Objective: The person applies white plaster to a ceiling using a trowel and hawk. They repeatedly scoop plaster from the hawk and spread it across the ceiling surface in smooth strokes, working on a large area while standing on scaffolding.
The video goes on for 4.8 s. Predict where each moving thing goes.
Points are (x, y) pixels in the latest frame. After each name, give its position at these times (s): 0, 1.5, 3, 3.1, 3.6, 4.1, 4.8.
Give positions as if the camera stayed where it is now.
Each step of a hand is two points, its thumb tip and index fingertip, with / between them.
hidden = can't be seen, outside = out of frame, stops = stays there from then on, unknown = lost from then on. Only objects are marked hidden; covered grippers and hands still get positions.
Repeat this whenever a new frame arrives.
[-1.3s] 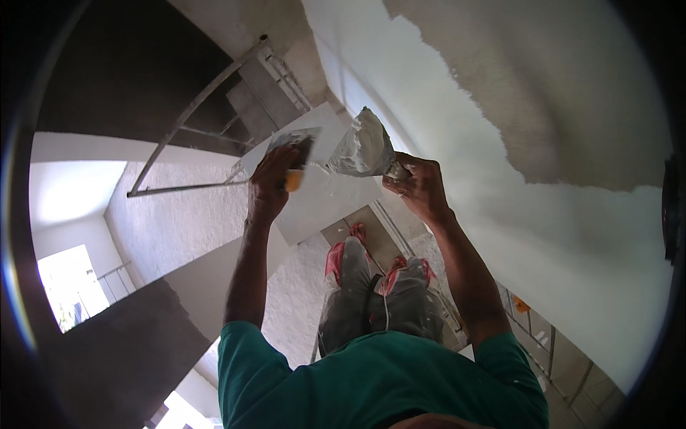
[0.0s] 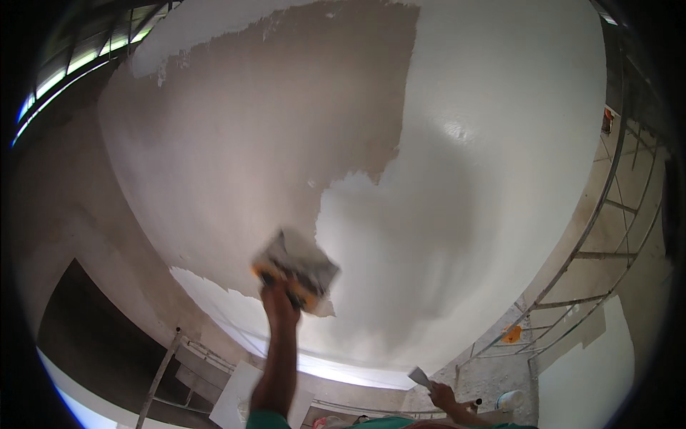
wide plastering blade with orange handle: (296, 270) (362, 138) (332, 210) (312, 150) (311, 105) (312, 129) (314, 164)
metal putty knife: (422, 379) (454, 399) (453, 396) (449, 397) (445, 394) (435, 390) (444, 394)
left hand: (283, 276)/(282, 266) (354, 153)/(378, 131) (325, 221)/(345, 196) (303, 168)/(322, 138) (306, 116)/(328, 92) (286, 7)/outside (306, 180)/(326, 151)
right hand: (428, 395)/(431, 384) (450, 419)/(459, 409) (447, 410)/(457, 411) (444, 411)/(453, 412) (439, 409)/(446, 412) (430, 405)/(436, 409) (440, 407)/(449, 408)

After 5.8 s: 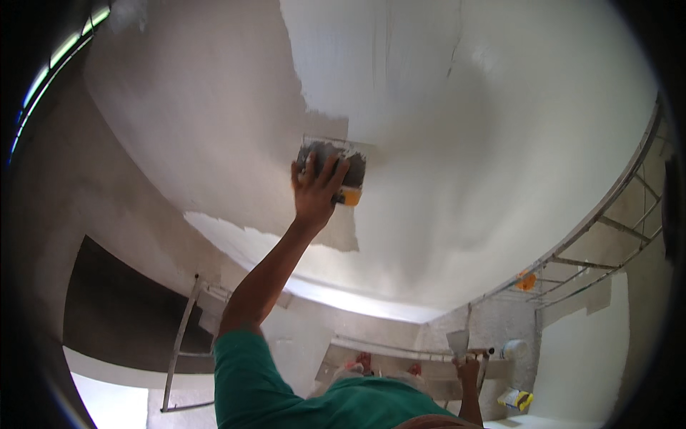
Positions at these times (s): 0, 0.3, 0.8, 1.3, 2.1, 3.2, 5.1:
wide plastering blade with orange handle: (331, 169) outside outside (354, 126) hidden hidden hidden
left hand: (328, 188)/(345, 162) outside outside (343, 146)/(374, 115) unknown

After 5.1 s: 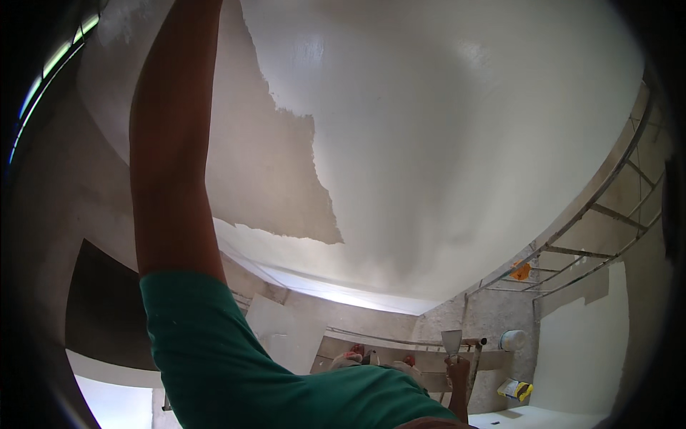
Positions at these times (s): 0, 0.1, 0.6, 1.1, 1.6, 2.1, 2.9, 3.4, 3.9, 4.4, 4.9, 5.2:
wide plastering blade with orange handle: hidden hidden (305, 200) (342, 266) (366, 230) (358, 191) (342, 122) (343, 145) (345, 164) (319, 121) (291, 75) (328, 186)
metal putty knife: (451, 343) (448, 341) (436, 303) (394, 278) (428, 275) (444, 324) (454, 323) (448, 325) (449, 321) (447, 322) (454, 327) (458, 317)
left hand: outside outside (318, 221)/(312, 196) (350, 300)/(343, 274) (350, 240)/(375, 221) unknown
right hand: (445, 361)/(450, 365) (445, 361)/(451, 365) (432, 323)/(439, 322) (407, 305)/(410, 293) (429, 303)/(438, 291) (441, 346)/(446, 343) (451, 345)/(457, 340) (446, 346)/(451, 345) (448, 344)/(454, 342) (445, 345)/(450, 345) (455, 347)/(461, 344) (456, 341)/(463, 334)

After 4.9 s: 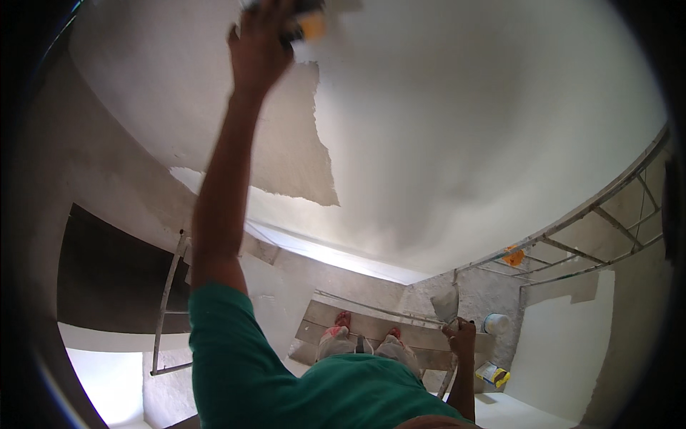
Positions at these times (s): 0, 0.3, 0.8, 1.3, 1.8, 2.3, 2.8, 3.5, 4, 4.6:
wide plastering blade with orange handle: (292, 15) (325, 142) (360, 259) (359, 289) (379, 290) (394, 283) (411, 298) (433, 307) (356, 179) hidden
metal putty knife: (446, 307) (452, 298) (418, 268) (427, 247) (436, 270) (442, 287) (451, 290) (457, 294) (449, 273) (435, 289)
left hand: (282, 35)/outside (326, 161)/(328, 128) (365, 290)/(359, 265) (352, 304)/(351, 282) (366, 314)/(362, 287) (398, 306)/(389, 285) (400, 306)/(416, 293) (405, 322)/(444, 319) (344, 207)/(330, 169) unknown
right hand: (444, 329)/(451, 327) (446, 323)/(454, 316) (424, 297)/(430, 286) (421, 274)/(430, 259) (433, 270)/(429, 253) (451, 312)/(456, 300) (458, 315)/(465, 294) (478, 312)/(473, 287) (447, 300)/(456, 286) (434, 315)/(440, 306)

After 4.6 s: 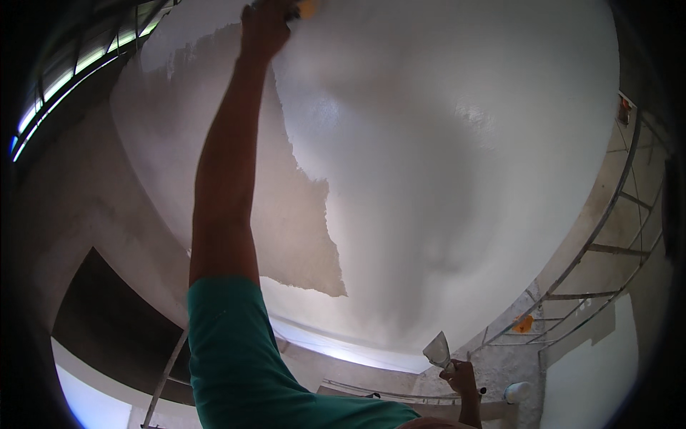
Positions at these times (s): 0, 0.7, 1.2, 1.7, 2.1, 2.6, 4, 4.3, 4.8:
wide plastering blade with orange handle: (294, 8) (295, 72) (298, 122) (350, 54) (349, 72) (348, 98) (363, 82) (357, 102) (350, 129)
metal putty knife: (439, 353) (434, 356) (435, 355) (432, 358) (431, 358) (436, 360) (450, 366) stops
left hand: (281, 22)/outside (277, 1)/outside (285, 133)/(306, 104) (337, 58)/(363, 34) outside (333, 105)/(364, 77) (349, 94)/(379, 64) outside (340, 140)/(364, 116)
right hand: (441, 375)/(446, 367) (433, 379)/(437, 370) (433, 377)/(438, 369) (430, 380)/(437, 374) (430, 381)/(437, 373) (435, 383)/(442, 375) (447, 387)/(454, 382) stops

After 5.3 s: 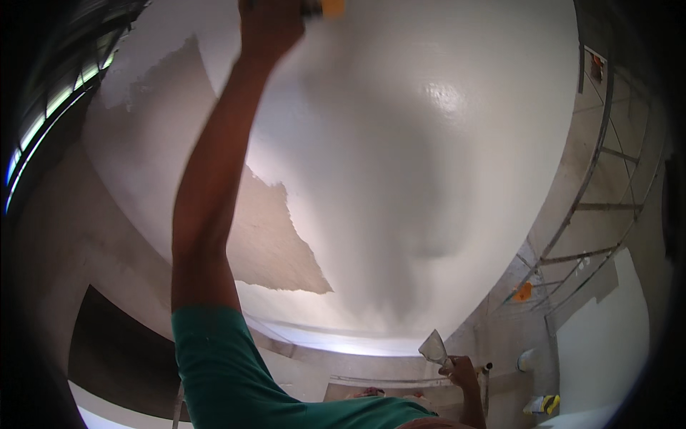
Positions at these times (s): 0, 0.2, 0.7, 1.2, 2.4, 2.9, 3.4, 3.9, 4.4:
wide plastering blade with orange handle: (319, 8) (328, 67) (346, 195) (385, 12) (381, 4) (415, 74) (353, 215) hidden hidden
metal putty knife: (435, 350) (444, 355) (463, 360) (456, 358) (474, 342) (486, 343) (483, 343) (456, 344) (450, 346)
left hand: (290, 15)/outside outside (341, 203)/(358, 180) outside (363, 19)/outside (388, 71)/(416, 38) (345, 226)/(358, 200) (204, 17)/outside (216, 51)/(222, 23)
right hand: (440, 373)/(445, 364) (445, 378)/(451, 368) (468, 381)/(472, 370) (459, 379)/(463, 368) (482, 364)/(484, 354) (491, 362)/(494, 353) (492, 360)/(493, 353) (463, 365)/(465, 358) (458, 367)/(460, 357)

